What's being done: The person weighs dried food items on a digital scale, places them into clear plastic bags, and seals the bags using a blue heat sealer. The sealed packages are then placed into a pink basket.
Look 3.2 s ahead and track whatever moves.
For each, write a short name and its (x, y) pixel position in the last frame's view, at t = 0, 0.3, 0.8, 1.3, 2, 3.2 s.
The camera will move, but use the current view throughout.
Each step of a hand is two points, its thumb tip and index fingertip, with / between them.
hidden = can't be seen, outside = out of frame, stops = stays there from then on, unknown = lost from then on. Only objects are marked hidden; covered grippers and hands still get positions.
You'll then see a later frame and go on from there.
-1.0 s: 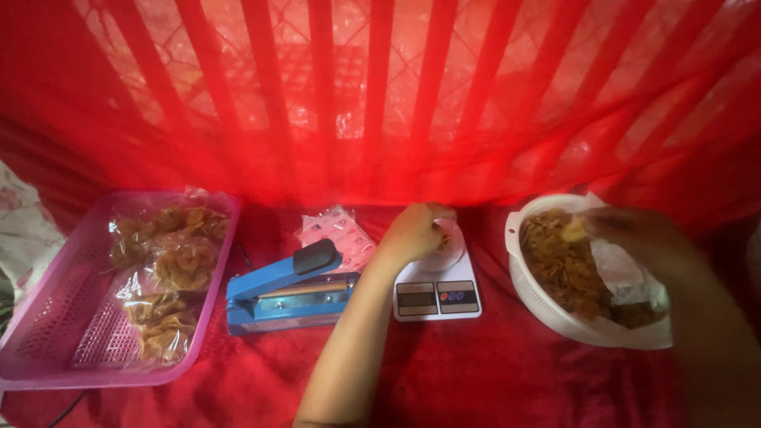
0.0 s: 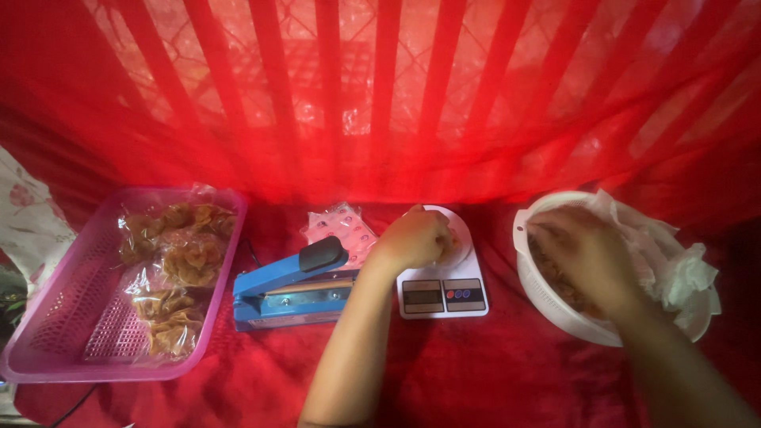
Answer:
white paper liner: (658, 259) (636, 256) (655, 252) stops
right hand: (537, 229)/(532, 222) (604, 221)/(598, 210) (576, 235)/(571, 226) (443, 267)/(442, 247) (442, 255)/(444, 241) (600, 226)/(606, 221)

